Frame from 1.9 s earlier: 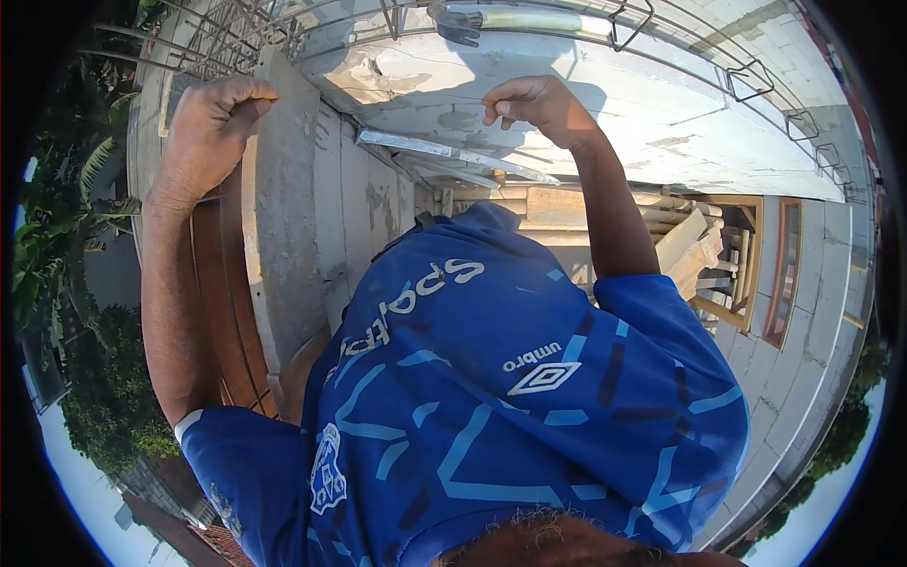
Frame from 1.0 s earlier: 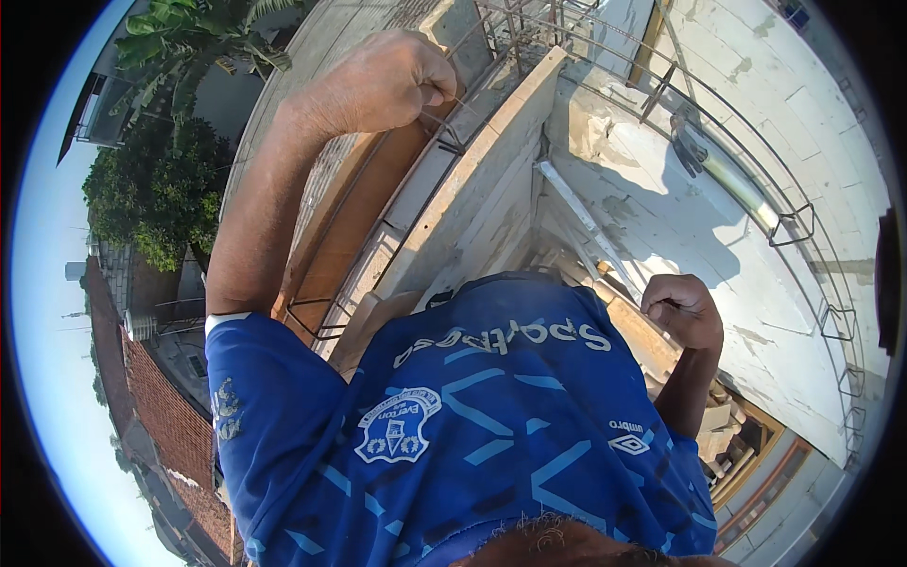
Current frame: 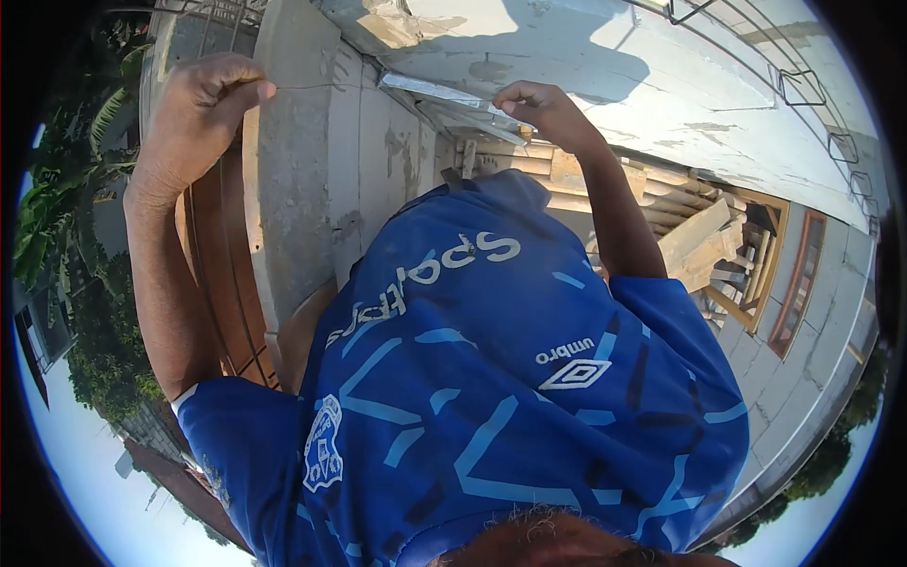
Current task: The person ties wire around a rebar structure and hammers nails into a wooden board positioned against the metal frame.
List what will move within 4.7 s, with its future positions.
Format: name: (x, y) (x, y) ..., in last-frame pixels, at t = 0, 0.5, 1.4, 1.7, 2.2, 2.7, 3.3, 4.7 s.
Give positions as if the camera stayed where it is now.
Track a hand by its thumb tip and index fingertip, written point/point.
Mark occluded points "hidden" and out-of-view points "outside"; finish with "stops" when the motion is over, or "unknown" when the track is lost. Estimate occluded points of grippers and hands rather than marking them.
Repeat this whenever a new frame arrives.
thin tie wire: (315, 86) (371, 93) (344, 82) (336, 73) (321, 57) (305, 40) (339, 60) (378, 22)
left hand: (266, 91)/(257, 87) (296, 102)/(307, 90) (299, 126)/(317, 113) (306, 125)/(321, 113) (311, 122)/(320, 113) (318, 60)/(327, 52) (310, 57)/(321, 47) outside
right hand: (502, 106)/(497, 106) (513, 204)/(507, 202) outside outside outside outside (383, 61)/(365, 69) (397, 53)/(380, 62)

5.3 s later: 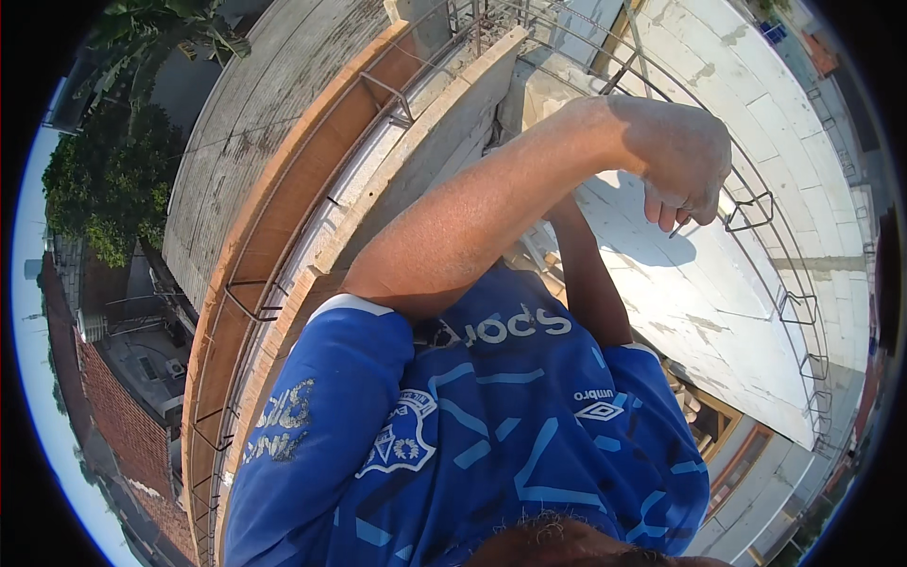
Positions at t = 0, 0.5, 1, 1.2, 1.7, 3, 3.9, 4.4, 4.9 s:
thin tie wire: (514, 116) (485, 120) (481, 191) (481, 188) (484, 186) (442, 123) stops
small metal nail: (675, 230) (534, 207) (462, 201) (464, 192) (477, 193) (483, 189) (482, 186) (474, 182) (485, 182)
left hand: (685, 211)/(677, 213) (591, 193)/(590, 195) (470, 195)/(471, 199) (473, 190)/(471, 194) (481, 193)/(477, 196) (480, 191)/(482, 192) (475, 187)/(477, 185) (473, 184)/(472, 183) (481, 186)/(482, 184)
right hand: (506, 165)/(496, 167) (481, 167)/(475, 174) (501, 188)/(493, 193) (497, 193)/(491, 199) (496, 197)/(500, 203) (491, 194)/(491, 198) (493, 193)/(493, 198) (487, 182)/(487, 180) (493, 175)/(492, 176)

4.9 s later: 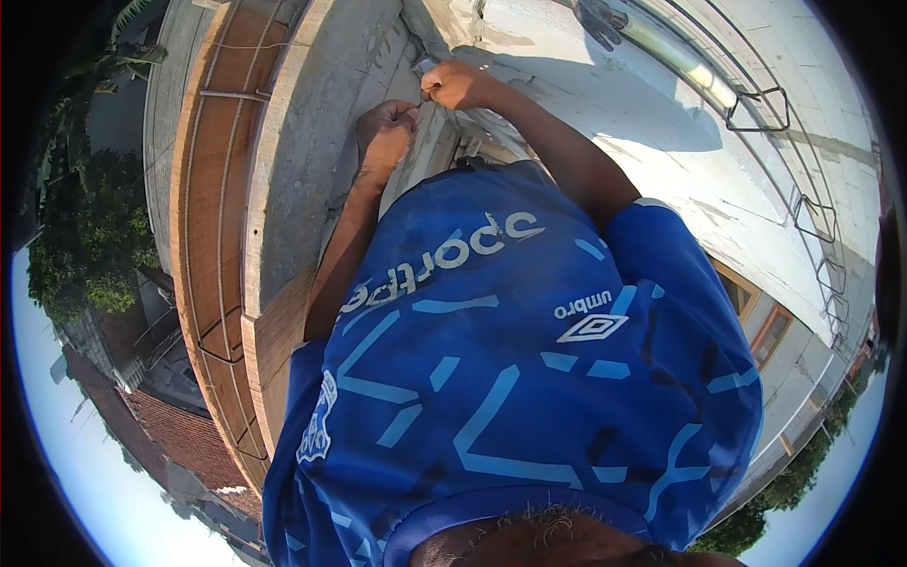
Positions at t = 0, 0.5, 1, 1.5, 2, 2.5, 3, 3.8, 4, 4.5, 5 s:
thin tie wire: (349, 60) (344, 53) (343, 49) (344, 45) (345, 46) (330, 74) (314, 63) (347, 65) (351, 58) (348, 52) (353, 63)
small metal nail: (418, 106) (415, 105) (412, 108) (415, 104) (419, 105) hidden hidden hidden hidden (408, 121) (407, 121)
left hand: (415, 113)/(417, 110) (411, 110)/(410, 109) (409, 109)/(408, 110) (416, 109)/(416, 111) (420, 110)/(423, 112) (405, 120)/(409, 117) (395, 124)/(399, 124) (415, 128)/(419, 133) (417, 127)/(418, 134) (421, 120)/(418, 128) (438, 188)/(411, 144)
right hand: (426, 96)/(428, 95) (434, 120)/(434, 118) (439, 127)/(434, 121) (423, 90)/(420, 90) (445, 112)/(428, 105) (428, 126)/(418, 122) (395, 134)/(399, 115) (403, 126)/(410, 115) (410, 129)/(414, 119) (421, 119)/(424, 116) (432, 111)/(428, 109)

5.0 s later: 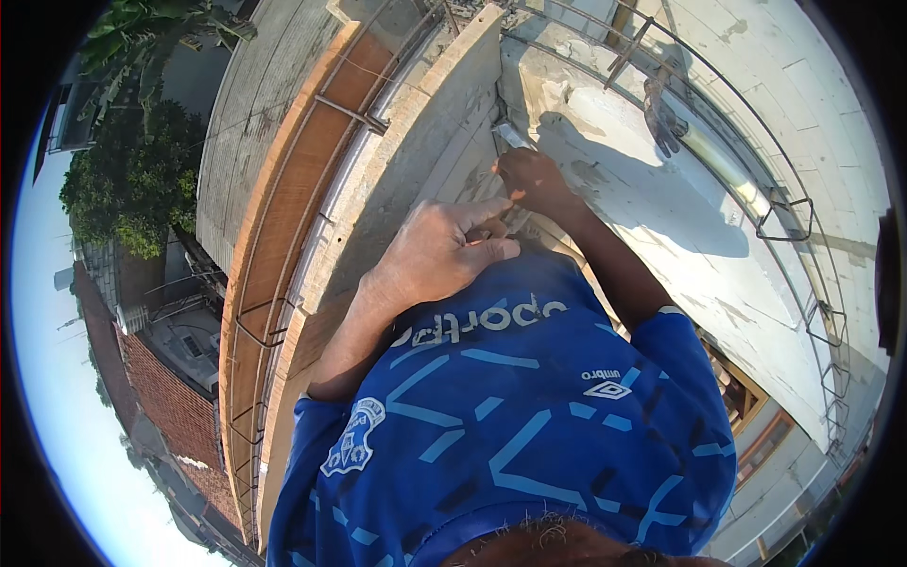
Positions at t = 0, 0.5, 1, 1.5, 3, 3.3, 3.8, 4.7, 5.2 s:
thin tie wire: (444, 111) (438, 113) (443, 115) (503, 192) (440, 97) (437, 96) (432, 99) (409, 111) (402, 108)
small metal nail: (479, 177) (478, 177) (485, 181) (538, 195) (626, 247) (642, 264) (649, 255) (475, 157) (464, 155)
left hand: (502, 248)/(485, 203) (414, 151)/(316, 68) (410, 146)/(337, 52) (403, 130)/(352, 37) (410, 134)/(362, 56) (408, 136)/(361, 59) (407, 134)/(356, 59) (402, 132)/(355, 57) (401, 133)/(351, 50)
right hand: (503, 175)/(500, 172) (494, 178)/(487, 175) (501, 185)/(497, 181) (552, 198)/(553, 196) (642, 251)/(649, 254) (657, 268)/(665, 270) (666, 263)/(672, 263) (488, 171)/(489, 171) (474, 168)/(476, 167)

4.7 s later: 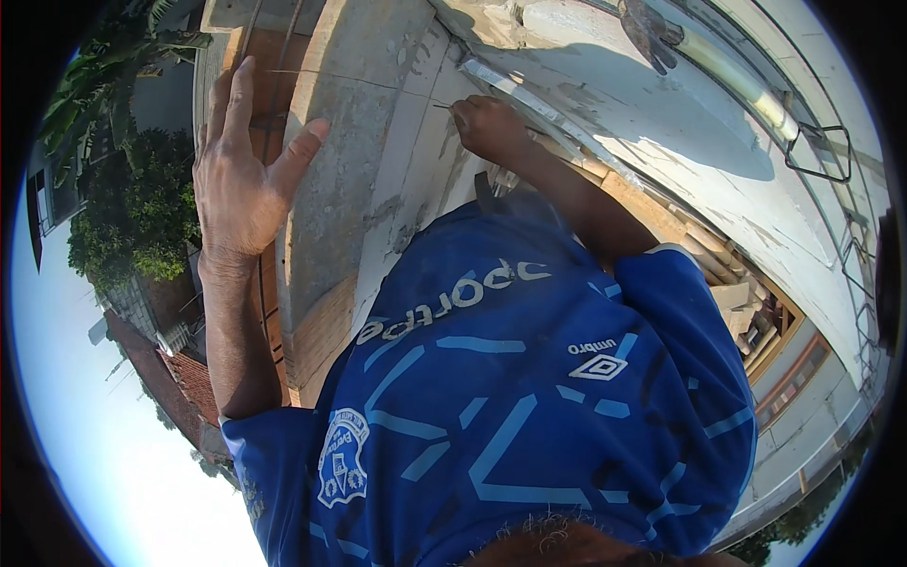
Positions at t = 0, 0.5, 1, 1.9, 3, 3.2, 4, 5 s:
thin tie wire: (354, 79) (347, 78) (343, 80) (344, 83) (357, 55) (359, 57) (383, 50) (372, 56)
left hand: (323, 125)/(247, 67) (322, 125)/(239, 62) (327, 127)/(240, 62) (326, 129)/(246, 64) (444, 189)/(443, 188) (428, 134)/(442, 133) (439, 106)/(449, 99) (433, 105)/(447, 101)
right hand: (460, 118)/(462, 117) (444, 118)/(447, 116) (446, 117)/(447, 116) (448, 115)/(444, 112) (451, 120)/(448, 112) (450, 123)/(448, 113) (455, 126)/(457, 118) (710, 63)/(713, 44)

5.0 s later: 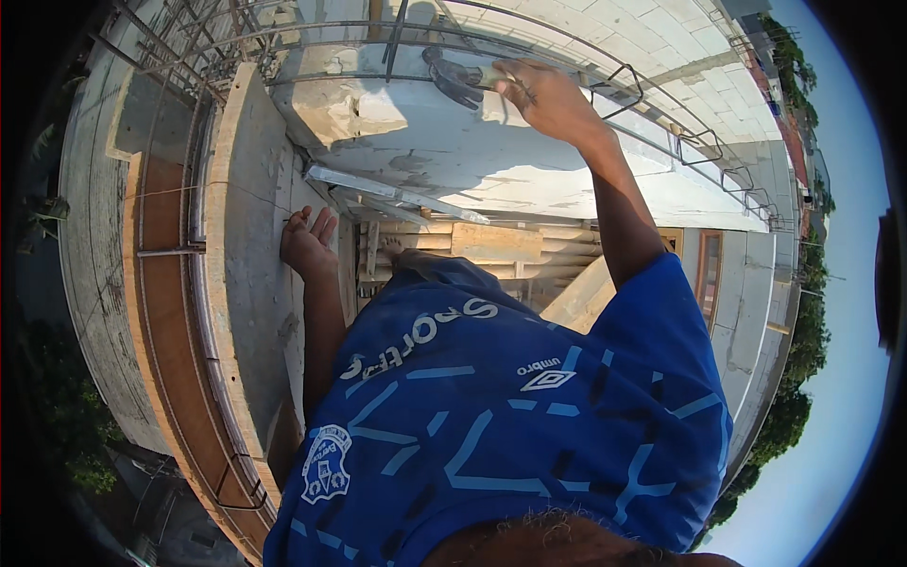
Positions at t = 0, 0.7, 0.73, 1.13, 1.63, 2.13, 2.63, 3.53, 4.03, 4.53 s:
claw hammer with pale handle: (499, 81) (490, 81) (491, 81) (473, 119) (382, 227) (373, 249) (376, 244) (369, 247) (358, 246) (343, 256)
thin tie wire: (231, 186) (228, 175) (224, 183) (221, 186) (211, 211) (189, 282) (197, 285) (198, 287) (193, 287) (191, 282)
right hand: (505, 84)/(503, 68) (493, 89)/(496, 68) (493, 89)/(496, 68) (466, 134)/(474, 105) (376, 238)/(382, 236) (364, 258)/(363, 243) (357, 254)/(354, 240) (358, 259)/(358, 242) (348, 256)/(345, 245) (345, 261)/(344, 247)

